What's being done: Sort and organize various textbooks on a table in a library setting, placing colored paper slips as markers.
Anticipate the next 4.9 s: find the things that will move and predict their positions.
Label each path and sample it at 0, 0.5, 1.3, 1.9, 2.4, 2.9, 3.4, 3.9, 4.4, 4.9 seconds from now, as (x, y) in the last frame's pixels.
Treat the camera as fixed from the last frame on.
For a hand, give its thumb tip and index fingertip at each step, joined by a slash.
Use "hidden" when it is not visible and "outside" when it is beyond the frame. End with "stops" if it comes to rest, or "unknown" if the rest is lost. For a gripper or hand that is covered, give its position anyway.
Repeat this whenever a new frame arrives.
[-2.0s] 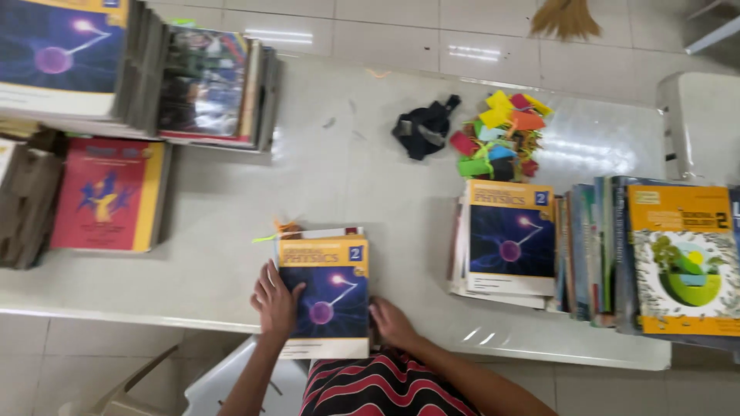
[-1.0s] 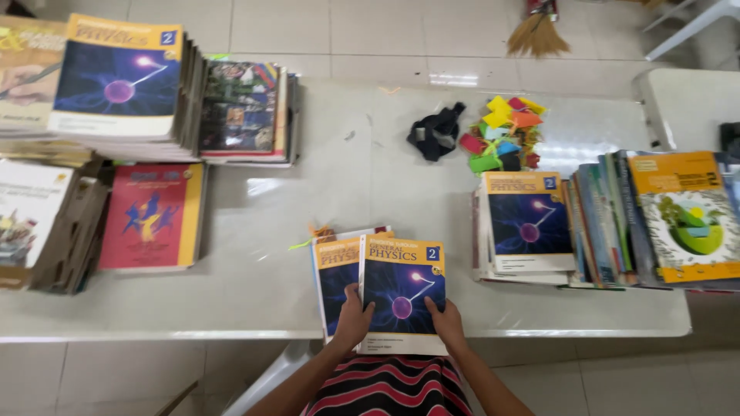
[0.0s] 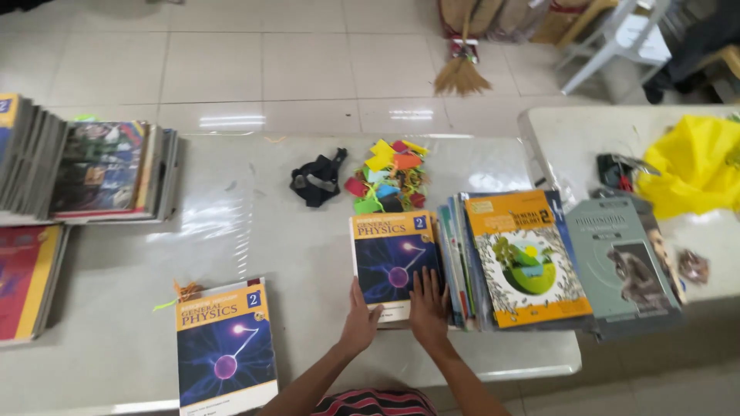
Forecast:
General Physics 2 textbook: (225, 351) (225, 351) (225, 351) (225, 351) (225, 351) (225, 351) (223, 327) (242, 335) (284, 332) (376, 259)
brown paper tag with string: (190, 291) (190, 291) (189, 275) (248, 285) (369, 233) (390, 198) (390, 198) (390, 198) (390, 198) hidden
left hand: (381, 306)/(353, 277) (295, 307)/(283, 282) (195, 294)/(191, 282) (243, 281)/(245, 280) (349, 259)/(356, 256) (263, 289)/(250, 269) (208, 344)/(173, 328) (229, 365)/(198, 339) (282, 337)/(269, 329) (345, 286)/(334, 272)
right hand: (411, 293)/(417, 272) (402, 282)/(403, 261) (249, 339)/(262, 299) (249, 302)/(254, 291) (371, 240)/(371, 238) (369, 235)/(381, 218) (253, 342)/(271, 308) (279, 347)/(293, 326) (301, 346)/(314, 336) (406, 280)/(421, 257)

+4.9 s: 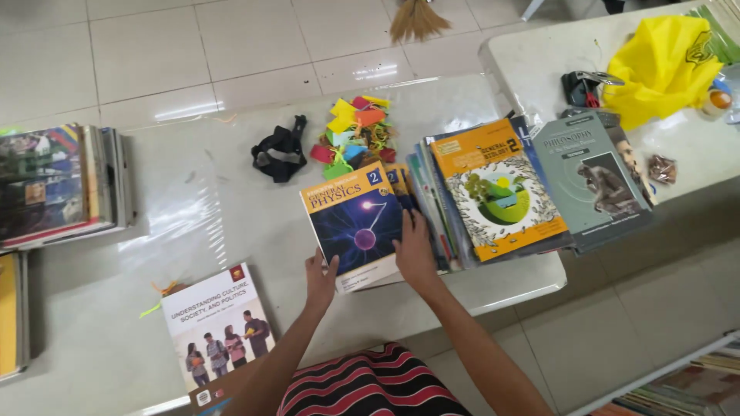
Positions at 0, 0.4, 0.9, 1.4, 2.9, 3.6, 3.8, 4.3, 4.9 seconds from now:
General Physics 2 textbook: (358, 228) (378, 218) (375, 214) (365, 206) stops
Understanding Culture, Society and Politics textbook: (220, 335) (220, 335) (220, 335) (220, 335) (220, 335) (220, 335) (220, 335) (223, 318) (260, 277)
brown paper tag with string: (172, 288) (172, 288) (172, 288) (178, 278) (308, 219) (323, 169) stops
left hand: (337, 261)/(323, 250) (357, 246)/(341, 228) (356, 259)/(336, 238) (183, 295)/(165, 273) (294, 229)/(293, 234) (300, 201)/(288, 182) (243, 274)/(235, 251) (215, 340)/(184, 319) (248, 308)/(245, 285)
right hand: (392, 242)/(402, 217) (397, 255)/(406, 229) (394, 252)/(402, 227) (275, 291)/(276, 263) (317, 214)/(317, 208) (300, 265)/(300, 238) (288, 305)/(296, 277) (252, 327)/(268, 303) (272, 296)/(282, 285)

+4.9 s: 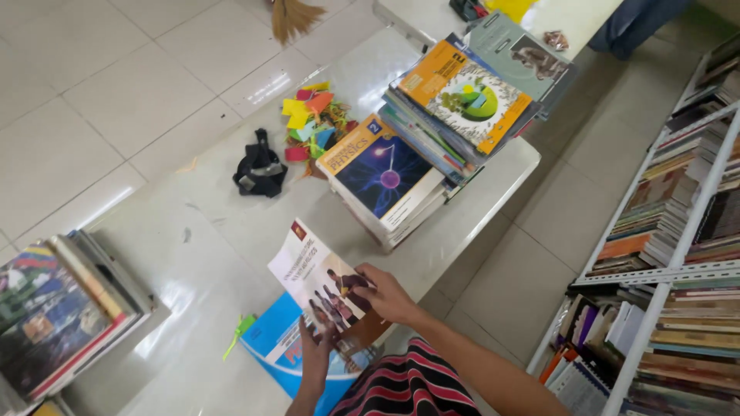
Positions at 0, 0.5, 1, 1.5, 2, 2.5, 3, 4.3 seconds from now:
Understanding Culture, Society and Politics textbook: (327, 289) (388, 190) (391, 189) (396, 185) stops
green paper tag with neon string: (242, 328) (242, 328) (242, 328) (242, 328) (242, 328) (242, 328) (242, 328) (285, 301)
left hand: (329, 325)/(309, 312) (379, 238)/(352, 224) (390, 212)/(347, 195) (377, 163)/(350, 151) (377, 162)/(350, 147) (380, 161)/(356, 146) (378, 266)/(361, 242) (269, 304)/(269, 305)
right hand: (355, 291)/(356, 279) (407, 199)/(400, 175) (416, 203)/(407, 181) (417, 200)/(408, 178) (418, 198)/(411, 177) (417, 199)/(409, 177) (408, 206)/(401, 187) (340, 327)/(332, 302)

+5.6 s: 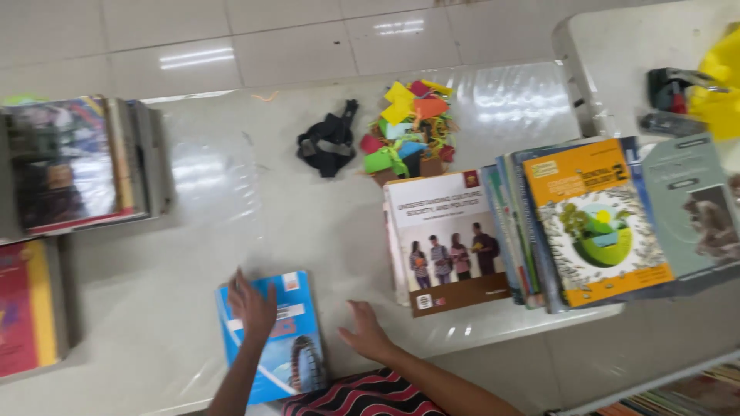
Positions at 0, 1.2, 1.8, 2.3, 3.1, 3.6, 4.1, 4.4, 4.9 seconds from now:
blue physics laboratory manual: (274, 337) (285, 346) (453, 243) (464, 227) (457, 220) stops
stack of assorted textbooks: (141, 159) (141, 159) (141, 159) (141, 159) (141, 159) (141, 159) (141, 159) (122, 172) (121, 173)
left hand: (273, 284)/(238, 269) (263, 357)/(265, 345) (424, 268)/(405, 239) (445, 254)/(407, 224) (246, 285)/(231, 276) (143, 224)/(117, 226) (142, 220)/(117, 218) (145, 226)/(127, 224) (87, 187)/(111, 188)
right hand: (338, 328)/(343, 302) (316, 327)/(321, 324) (492, 249)/(512, 224) (469, 259)/(478, 232) (333, 293)/(334, 271) (232, 232)/(241, 214) (196, 172)/(205, 184) (192, 159)/(204, 172) (198, 147)/(211, 163)

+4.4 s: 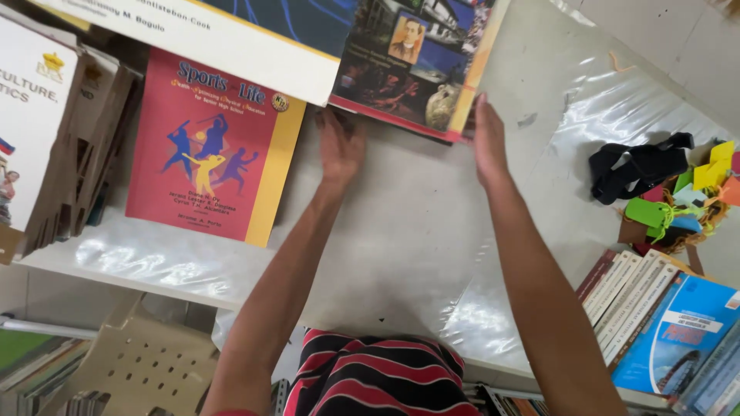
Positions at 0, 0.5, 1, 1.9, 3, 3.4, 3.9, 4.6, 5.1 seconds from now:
dark photo-collage history textbook: (414, 55) (431, 74) (440, 147) (462, 372) outside outside outside (708, 357) (714, 360)
stack of assorted textbooks: (422, 75) (436, 84) (434, 144) (454, 355) (446, 333) stops
pale blue paper tag with neon string: hidden hidden hidden (442, 273) (495, 308) (533, 333) (694, 260) (715, 211) (715, 211)
left hand: (359, 128)/(334, 107) (380, 73)/(367, 66) (405, 183)/(363, 154) (431, 336)/(406, 293) (474, 351)/(474, 321) (497, 373)/(499, 346) (615, 365)/(619, 337) (672, 342)/(669, 298) (656, 344)/(670, 306)
right hand: (483, 98)/(462, 106) (504, 88)/(483, 104) (488, 180)/(470, 189) (472, 365)/(492, 323) (513, 336)/(516, 332) (558, 350)/(553, 350) outside/(739, 285) (709, 386)/(687, 356) (662, 406)/(716, 399)

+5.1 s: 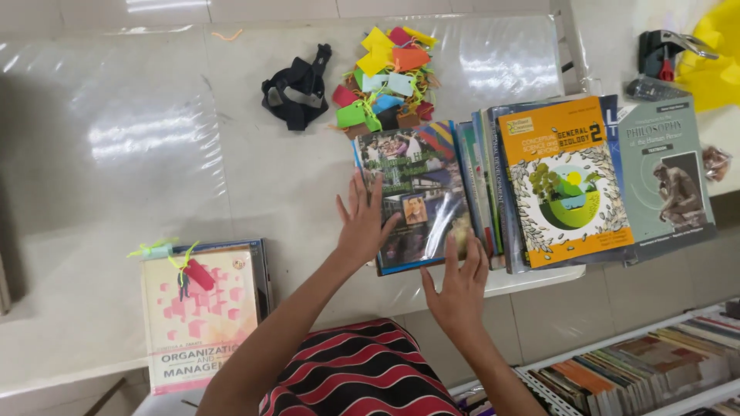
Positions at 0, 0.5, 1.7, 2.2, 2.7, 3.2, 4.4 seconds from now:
Organization and Management textbook: (202, 320) (202, 320) (202, 320) (202, 320) (202, 320) (207, 303) (404, 191)
red paper tag with neon string: (199, 274) (199, 274) (250, 261) (379, 110) hidden hidden hidden
left hand: (400, 215)/(377, 175) (319, 228)/(305, 191) (233, 267)/(229, 258) (362, 142)/(353, 110) (199, 220)/(161, 200) (165, 295)/(130, 269) (382, 231)/(358, 198)
right hand: (423, 269)/(451, 232) (411, 244)/(425, 216) (256, 263)/(258, 254) (394, 112)/(397, 102) (285, 231)/(285, 200) (231, 299)/(255, 257) (429, 200)/(450, 167)

